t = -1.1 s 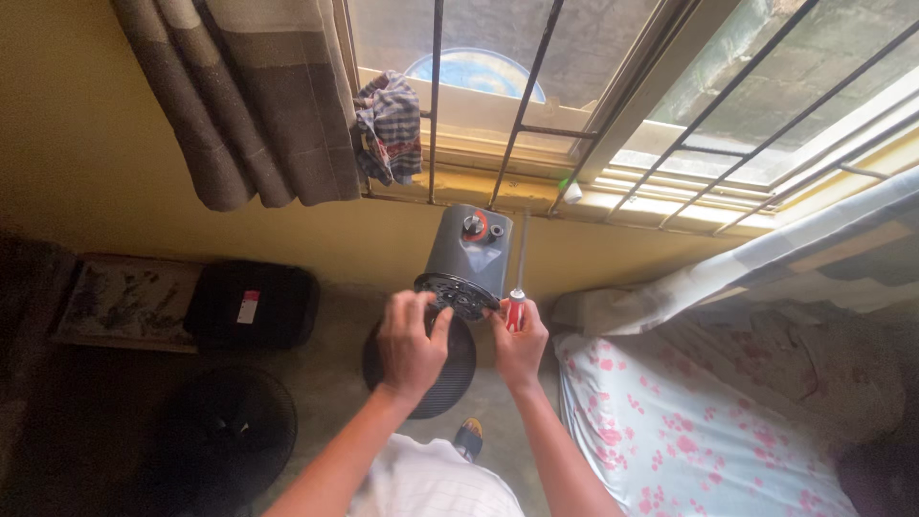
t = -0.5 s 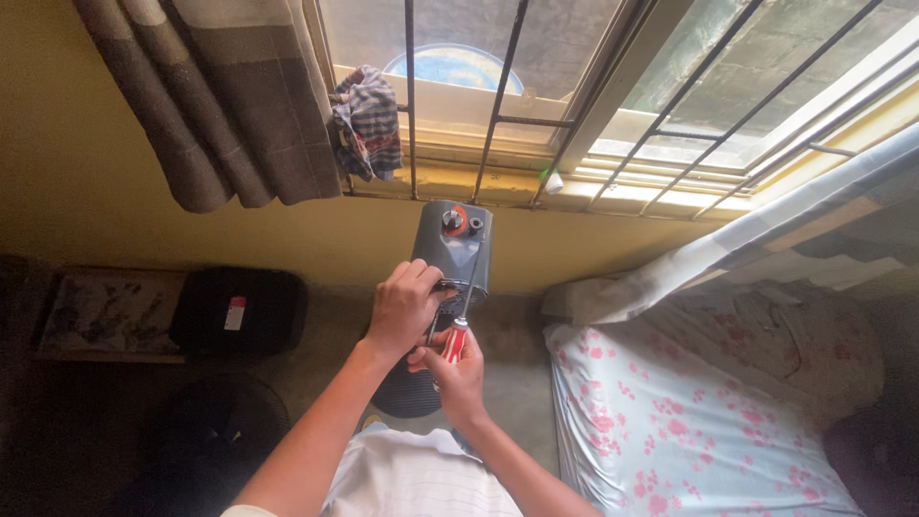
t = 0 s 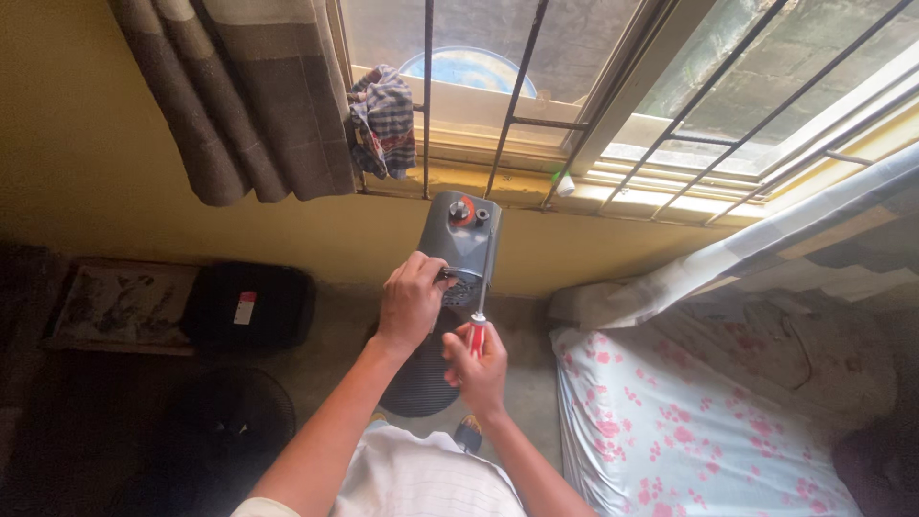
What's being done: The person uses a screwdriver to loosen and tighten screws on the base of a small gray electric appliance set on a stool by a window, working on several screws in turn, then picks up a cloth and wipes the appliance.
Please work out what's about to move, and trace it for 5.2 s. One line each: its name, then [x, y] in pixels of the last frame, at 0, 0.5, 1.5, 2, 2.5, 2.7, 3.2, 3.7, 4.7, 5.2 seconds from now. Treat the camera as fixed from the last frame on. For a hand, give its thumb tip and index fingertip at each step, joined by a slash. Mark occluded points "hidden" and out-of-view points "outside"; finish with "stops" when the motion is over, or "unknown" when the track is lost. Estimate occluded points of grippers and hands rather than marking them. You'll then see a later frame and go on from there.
red-handled screwdriver: [478, 314] [468, 363] [473, 369] [475, 370] [469, 365] [459, 372] [474, 376] [489, 370] [497, 371] [473, 377]
left hand: [454, 280]/[443, 269] [444, 269]/[434, 254] [441, 296]/[453, 303] [445, 295]/[458, 294] [416, 298]/[455, 300] [442, 328]/[462, 325] [442, 293]/[463, 289] [455, 288]/[459, 283] [459, 310]/[465, 306] [441, 348]/[485, 345]
right hand: [450, 339]/[458, 337] [461, 385]/[466, 349] [469, 391]/[474, 357] [472, 393]/[476, 359] [482, 376]/[457, 370] [464, 384]/[454, 381] [468, 398]/[473, 388] [481, 394]/[488, 380] [491, 400]/[497, 385] [473, 413]/[479, 397]

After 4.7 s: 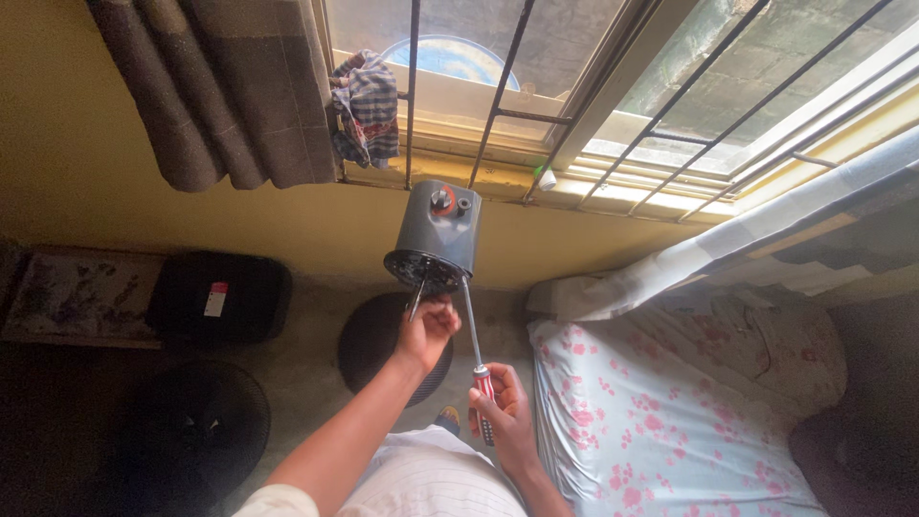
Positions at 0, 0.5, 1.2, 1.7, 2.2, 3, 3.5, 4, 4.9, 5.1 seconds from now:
red-handled screwdriver: [478, 363] [455, 369] [486, 318] [455, 317] [402, 385] [361, 400] [475, 284] [490, 189] [416, 161] [410, 160]
left hand: [440, 303]/[446, 299] [424, 341]/[467, 338] [467, 295]/[508, 302] [446, 305]/[485, 304] [383, 365]/[420, 359] [347, 386]/[383, 380] [482, 278]/[501, 258] [432, 332]/[485, 333] [383, 360]/[430, 343] [376, 372]/[419, 352]
right hand: [473, 392]/[478, 377] [454, 405]/[461, 390] [479, 362]/[484, 352] [469, 347]/[468, 339] [500, 180]/[502, 186] [509, 179]/[508, 178] [505, 334]/[515, 288] [510, 214]/[515, 199] [427, 166]/[431, 166] [409, 164]/[423, 164]

